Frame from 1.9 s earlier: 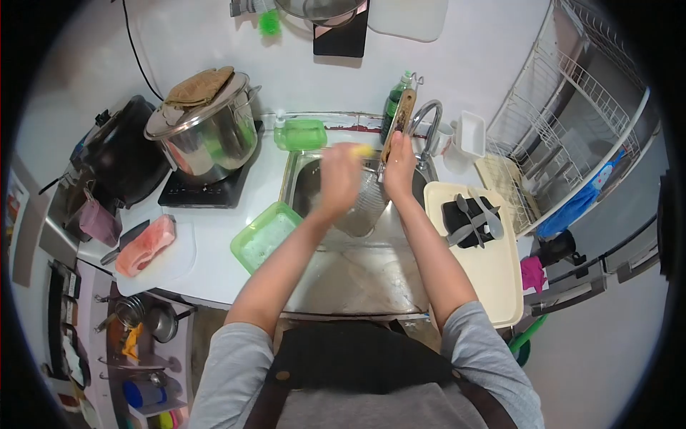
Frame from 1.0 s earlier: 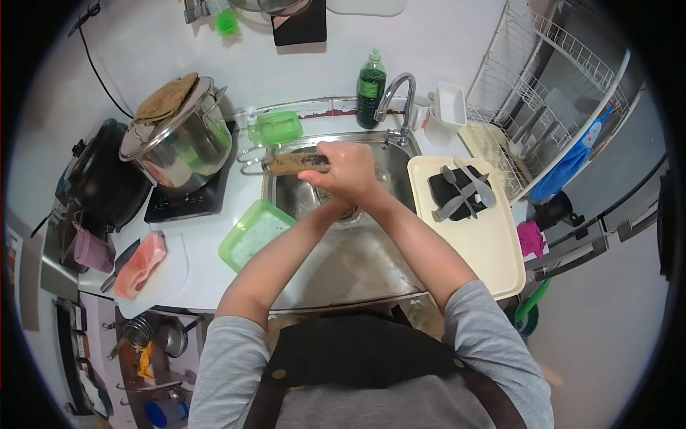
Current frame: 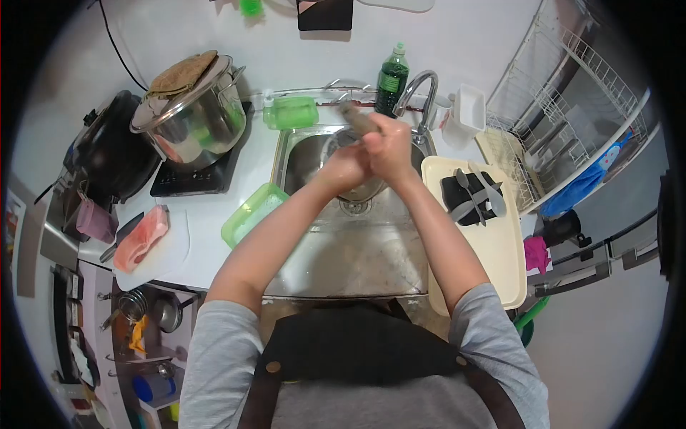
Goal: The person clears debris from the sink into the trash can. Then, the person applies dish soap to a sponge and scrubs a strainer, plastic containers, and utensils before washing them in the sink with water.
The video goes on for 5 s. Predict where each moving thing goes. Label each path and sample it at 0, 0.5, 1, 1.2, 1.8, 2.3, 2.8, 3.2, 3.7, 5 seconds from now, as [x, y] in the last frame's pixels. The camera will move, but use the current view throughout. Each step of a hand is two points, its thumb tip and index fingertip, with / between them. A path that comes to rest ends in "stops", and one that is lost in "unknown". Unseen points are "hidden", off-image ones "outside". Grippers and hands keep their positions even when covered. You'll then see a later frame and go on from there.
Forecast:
mesh strainer with wooden handle: [354, 161] [358, 136] [326, 139] [364, 134] [363, 120] [360, 104] [337, 151] [367, 192] [377, 188] [377, 188]
yellow and green sponge: hidden [369, 172] [326, 88] [380, 128] [349, 133] [329, 152] [291, 146] [273, 229] [264, 202] [369, 153]
metal spoon: [467, 190] [467, 190] [467, 190] [467, 190] [467, 190] [467, 190] [467, 190] [467, 190] [467, 183] [377, 139]
left hand: [376, 165]/[377, 156] [379, 183]/[374, 169] [344, 94]/[336, 91] [373, 129]/[368, 119] [352, 137]/[353, 129] [331, 145]/[340, 139] [283, 137]/[291, 138] [269, 241]/[277, 222] [270, 207]/[268, 201] [358, 139]/[371, 145]
right hand: [355, 138]/[366, 132] [368, 100]/[381, 112] [394, 123]/[393, 134] [403, 126]/[403, 139] [436, 116]/[429, 128] [404, 112]/[410, 123] [347, 152]/[361, 155] [360, 212]/[365, 194] [469, 193]/[474, 188] [378, 169]/[380, 165]

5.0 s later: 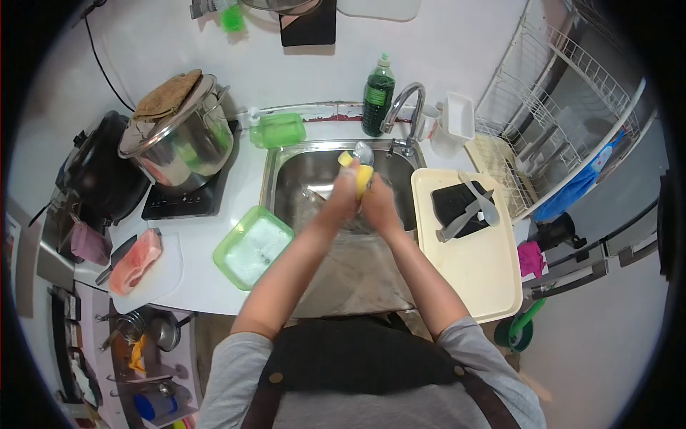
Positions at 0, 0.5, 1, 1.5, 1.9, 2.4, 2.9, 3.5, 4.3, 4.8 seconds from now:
yellow and green sponge: [357, 172] [346, 173] [354, 174] [324, 175] [266, 247] [339, 176] [340, 157] [346, 162] [362, 169] [317, 175]
metal spoon: [363, 159] [346, 160] [360, 156] [355, 204] stops
translucent plastic rice paddle: [485, 206] [485, 206] [485, 206] [467, 189] [470, 202] [344, 199] [358, 180] [353, 188] [353, 141] hidden
left hand: [345, 158]/[358, 163] [345, 161]/[350, 168] [360, 177]/[356, 183] [319, 189]/[310, 175] [265, 258]/[260, 245] [341, 190]/[342, 178] [339, 158]/[341, 148] [345, 162]/[345, 163] [364, 164]/[365, 166] [330, 177]/[315, 179]
right hand: [366, 188]/[368, 184] [350, 191]/[350, 195] [383, 200]/[385, 206] [472, 185]/[472, 193] [464, 184]/[464, 181] [354, 207]/[351, 217] [370, 198]/[372, 199] [370, 203]/[372, 201] [359, 187]/[360, 197] [375, 164]/[374, 168]

